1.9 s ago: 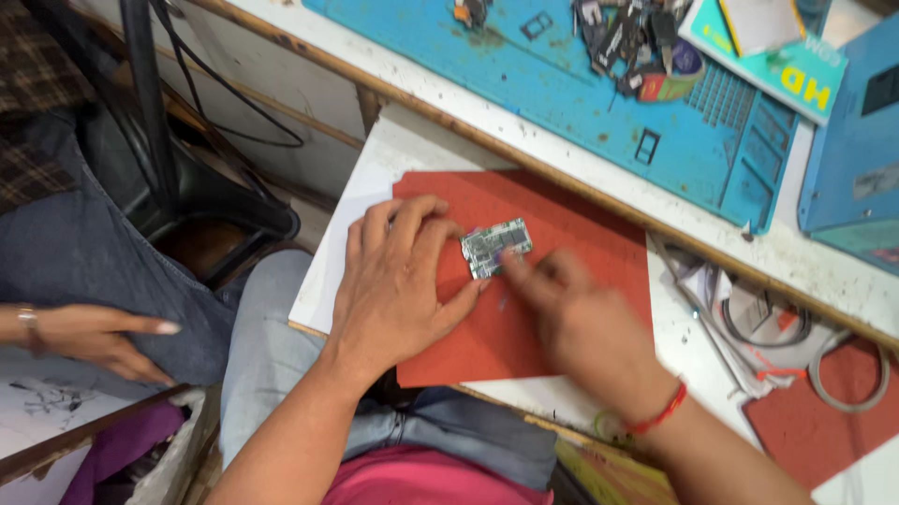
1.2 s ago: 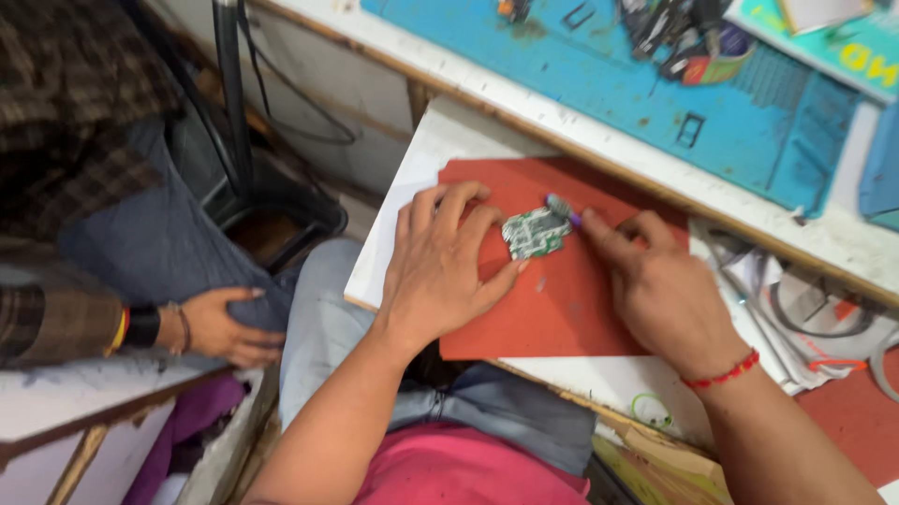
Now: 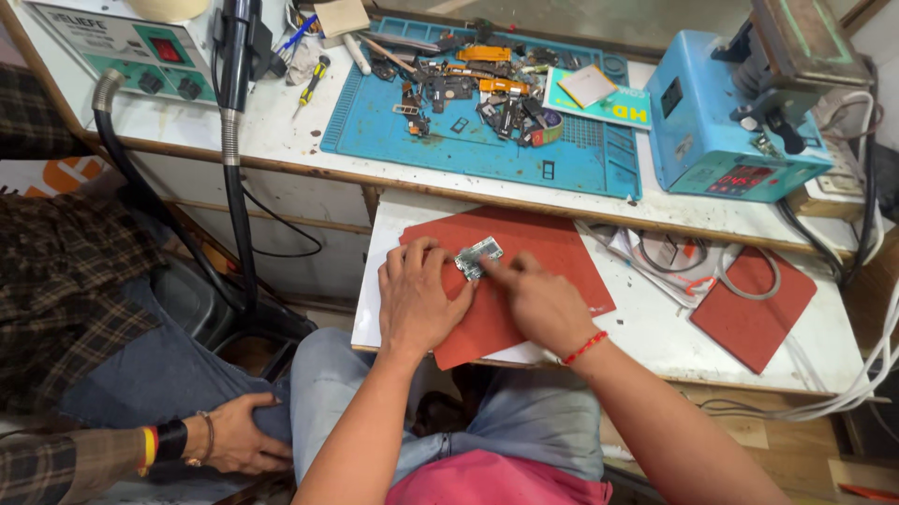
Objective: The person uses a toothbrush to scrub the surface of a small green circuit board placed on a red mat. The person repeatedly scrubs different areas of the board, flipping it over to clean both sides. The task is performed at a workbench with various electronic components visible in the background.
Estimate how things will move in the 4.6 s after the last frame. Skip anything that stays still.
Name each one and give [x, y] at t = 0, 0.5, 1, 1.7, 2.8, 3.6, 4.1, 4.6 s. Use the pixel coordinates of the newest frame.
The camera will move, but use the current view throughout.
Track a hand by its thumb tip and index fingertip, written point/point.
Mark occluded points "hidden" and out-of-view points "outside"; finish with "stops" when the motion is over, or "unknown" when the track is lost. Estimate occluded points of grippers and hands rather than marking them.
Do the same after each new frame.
purple toothbrush: [479, 262] [487, 267] [497, 282] [488, 294] [497, 267] [486, 291] [510, 281] [488, 298]
small green circuit board: [478, 258] [482, 250] [480, 279] stops
left hand: [472, 285]/[450, 258] [480, 284]/[457, 248] [474, 304]/[457, 270] [469, 312]/[452, 283] [478, 306]/[456, 276] stops
right hand: [519, 290]/[486, 259] [534, 294]/[499, 264] [541, 313]/[502, 276] [539, 326]/[497, 291] [544, 307]/[506, 273] [526, 318]/[493, 285] [535, 305]/[513, 275] [536, 317]/[498, 289]

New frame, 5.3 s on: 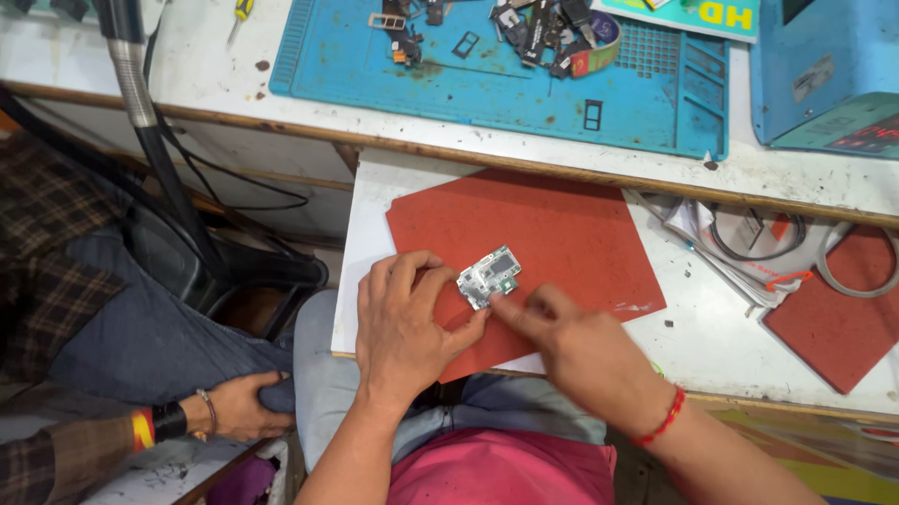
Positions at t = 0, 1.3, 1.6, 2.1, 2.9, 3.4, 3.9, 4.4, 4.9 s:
purple toothbrush: [489, 295] [492, 293] [503, 299] [495, 291] [499, 270] [484, 292] [497, 283] [508, 253] [507, 233]
left hand: [478, 314]/[455, 278] [478, 314]/[454, 277] [484, 317]/[452, 268] [483, 311]/[454, 261] [477, 308]/[443, 268] [483, 306]/[452, 265] [481, 307]/[447, 274] [477, 298]/[439, 267] [472, 294]/[437, 263]
right hand: [550, 327]/[493, 284] [545, 328]/[501, 284] [553, 325]/[507, 288] [541, 316]/[493, 284] [559, 288]/[506, 261] [546, 290]/[495, 270] [558, 294]/[504, 271] [566, 273]/[513, 251] [562, 254]/[508, 228]

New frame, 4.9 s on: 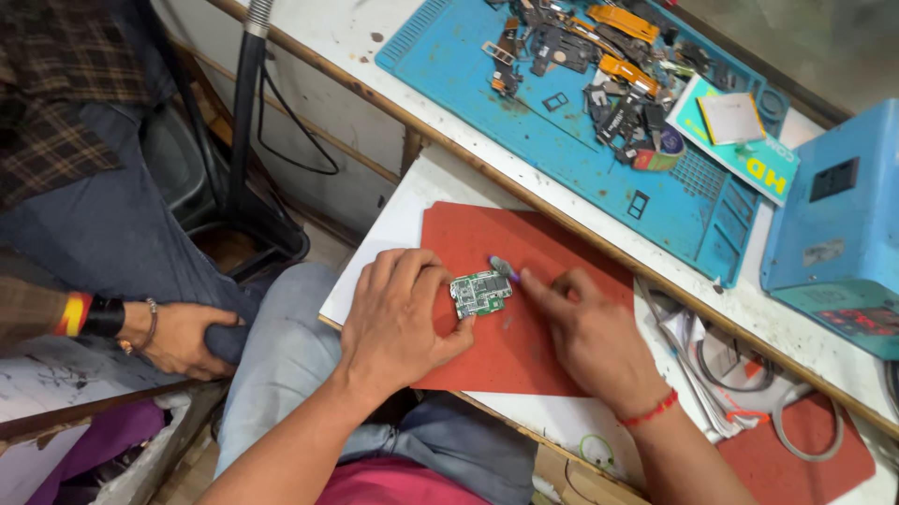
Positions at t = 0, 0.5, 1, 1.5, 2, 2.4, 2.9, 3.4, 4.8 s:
purple toothbrush: [514, 278] [508, 278] [498, 289] [718, 294] [475, 296] [498, 272] [516, 264] [494, 283] [501, 275]
small green circuit board: [480, 293] [476, 287] [472, 286] [481, 284] [473, 285] [476, 274] [481, 280] stops
right hand: [555, 316]/[518, 274] [548, 326]/[520, 277] [528, 351]/[504, 294] [681, 303]/[724, 272] [517, 337]/[489, 287] [528, 343]/[497, 296] [543, 327]/[507, 286] [532, 344]/[496, 299] [527, 334]/[504, 285]

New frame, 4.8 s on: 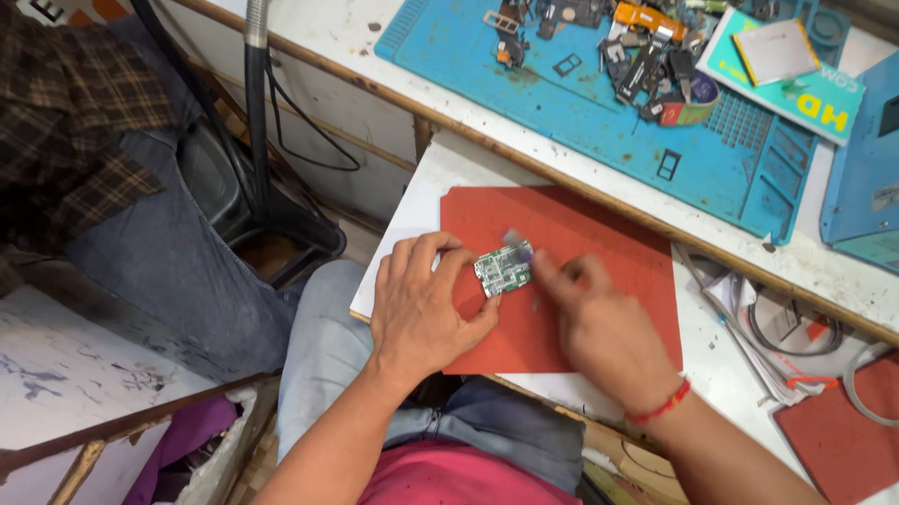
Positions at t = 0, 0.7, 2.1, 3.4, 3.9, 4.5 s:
purple toothbrush: [527, 255] [508, 284] [539, 244] [527, 272] [532, 256] [530, 263]
small green circuit board: [504, 269] [504, 269] [504, 253] [494, 287] [497, 265] [498, 266]
right hand: [559, 313]/[530, 265] [567, 316]/[526, 271] [584, 310]/[549, 260] [552, 312]/[528, 257] [564, 324]/[543, 268] [562, 315]/[540, 263]

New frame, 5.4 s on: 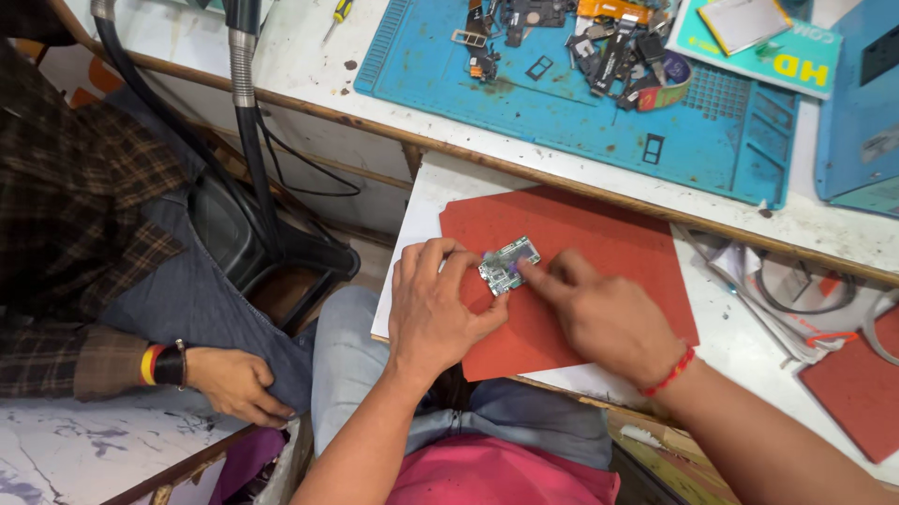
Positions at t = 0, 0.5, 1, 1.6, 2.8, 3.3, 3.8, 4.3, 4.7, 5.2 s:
purple toothbrush: [515, 265] [525, 264] [537, 253] [533, 286] [510, 277] [522, 257] [537, 241] [497, 264] [533, 291] [500, 288]
small green circuit board: [508, 265] [499, 278] [502, 283] [506, 276] [516, 270] [512, 264] [512, 250] [538, 245] [538, 245] [532, 253]
left hand: [502, 292]/[479, 258] [503, 300]/[475, 265] [503, 297]/[477, 267] [506, 294]/[478, 263] [503, 297]/[476, 264] [501, 297]/[474, 261] [496, 285]/[469, 251] [523, 278]/[527, 264] [519, 312]/[539, 330] [478, 337]/[491, 295]
right hand: [571, 286]/[523, 245] [564, 300]/[524, 267] [576, 304]/[534, 266] [583, 319]/[545, 276] [565, 310]/[524, 263] [569, 303]/[526, 260] [586, 293]/[543, 248] [541, 301]/[538, 253] [575, 291]/[568, 239] [544, 271]/[546, 219]

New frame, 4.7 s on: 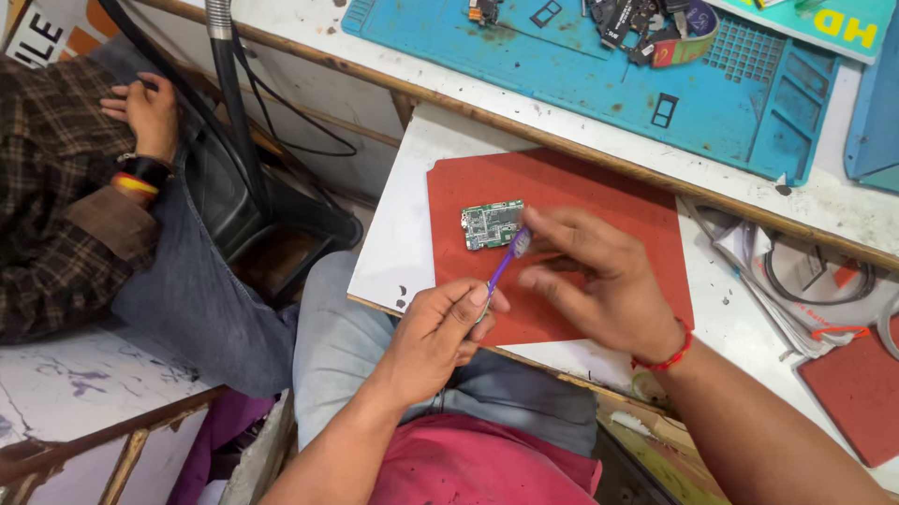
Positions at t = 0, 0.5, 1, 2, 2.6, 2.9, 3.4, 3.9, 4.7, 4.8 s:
purple toothbrush: [496, 276] [460, 270] [454, 225] [461, 248] [455, 244] [437, 245] [464, 253] [469, 275] [484, 255] [486, 264]
small green circuit board: [493, 224] [486, 234] [479, 243] [475, 248] [474, 247] [473, 255] [477, 251] [474, 254] [483, 250] [486, 251]
left hand: [478, 297]/[499, 319] [433, 321]/[450, 277] [430, 285]/[434, 243] [438, 321]/[445, 264] [435, 317]/[437, 253] [414, 310]/[430, 247] [441, 317]/[450, 259] [439, 331]/[452, 260] [453, 306]/[463, 248] [452, 317]/[464, 260]
right hand: [536, 279]/[532, 223] [510, 256]/[515, 201] [522, 259]/[516, 220] [516, 261]/[517, 224] [516, 261]/[515, 223] [519, 259]/[516, 225] [519, 260]/[516, 225] [520, 261]/[517, 225] [531, 245]/[527, 212] [532, 243]/[528, 209]

